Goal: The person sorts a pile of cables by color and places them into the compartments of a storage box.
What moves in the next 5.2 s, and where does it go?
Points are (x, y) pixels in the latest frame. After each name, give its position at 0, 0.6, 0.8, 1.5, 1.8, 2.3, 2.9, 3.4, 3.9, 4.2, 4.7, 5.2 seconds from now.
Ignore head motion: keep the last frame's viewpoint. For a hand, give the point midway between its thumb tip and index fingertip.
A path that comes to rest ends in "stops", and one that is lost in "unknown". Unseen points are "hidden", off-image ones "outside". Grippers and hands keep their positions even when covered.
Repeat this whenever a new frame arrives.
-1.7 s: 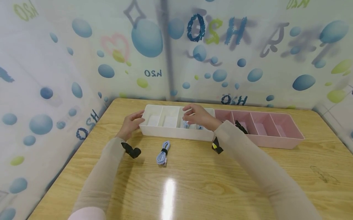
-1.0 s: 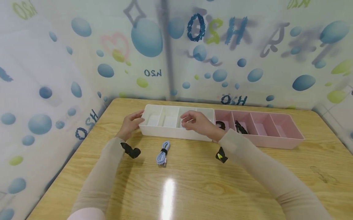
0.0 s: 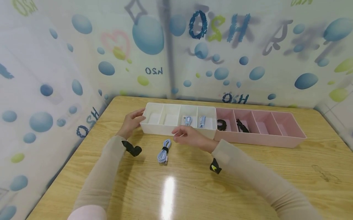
right hand: (170, 136) (168, 143) (167, 142) (165, 142) (164, 145) stops

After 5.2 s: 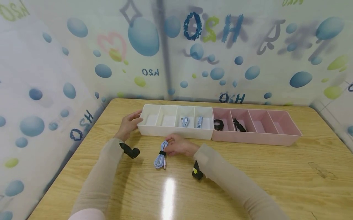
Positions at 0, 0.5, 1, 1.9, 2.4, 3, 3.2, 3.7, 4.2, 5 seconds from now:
coiled light blue cable with black strap: (162, 155) (163, 156) (166, 157) (167, 151) (165, 144) (164, 132) (165, 127) (165, 121) (163, 114) (163, 108)
right hand: (161, 146) (162, 146) (163, 147) (163, 141) (160, 134) (160, 122) (161, 117) (161, 111) (161, 105) (161, 99)

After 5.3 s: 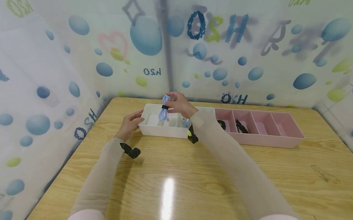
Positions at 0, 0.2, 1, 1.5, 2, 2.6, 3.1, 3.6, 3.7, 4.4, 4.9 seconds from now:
coiled light blue cable with black strap: (164, 109) (164, 108) (165, 113) (164, 116) (163, 117) (163, 117) (163, 118) (164, 118) (164, 118) (164, 119) (167, 120)
right hand: (163, 99) (163, 99) (163, 104) (161, 108) (161, 109) (159, 111) (159, 112) (160, 112) (161, 112) (160, 112) (162, 109)

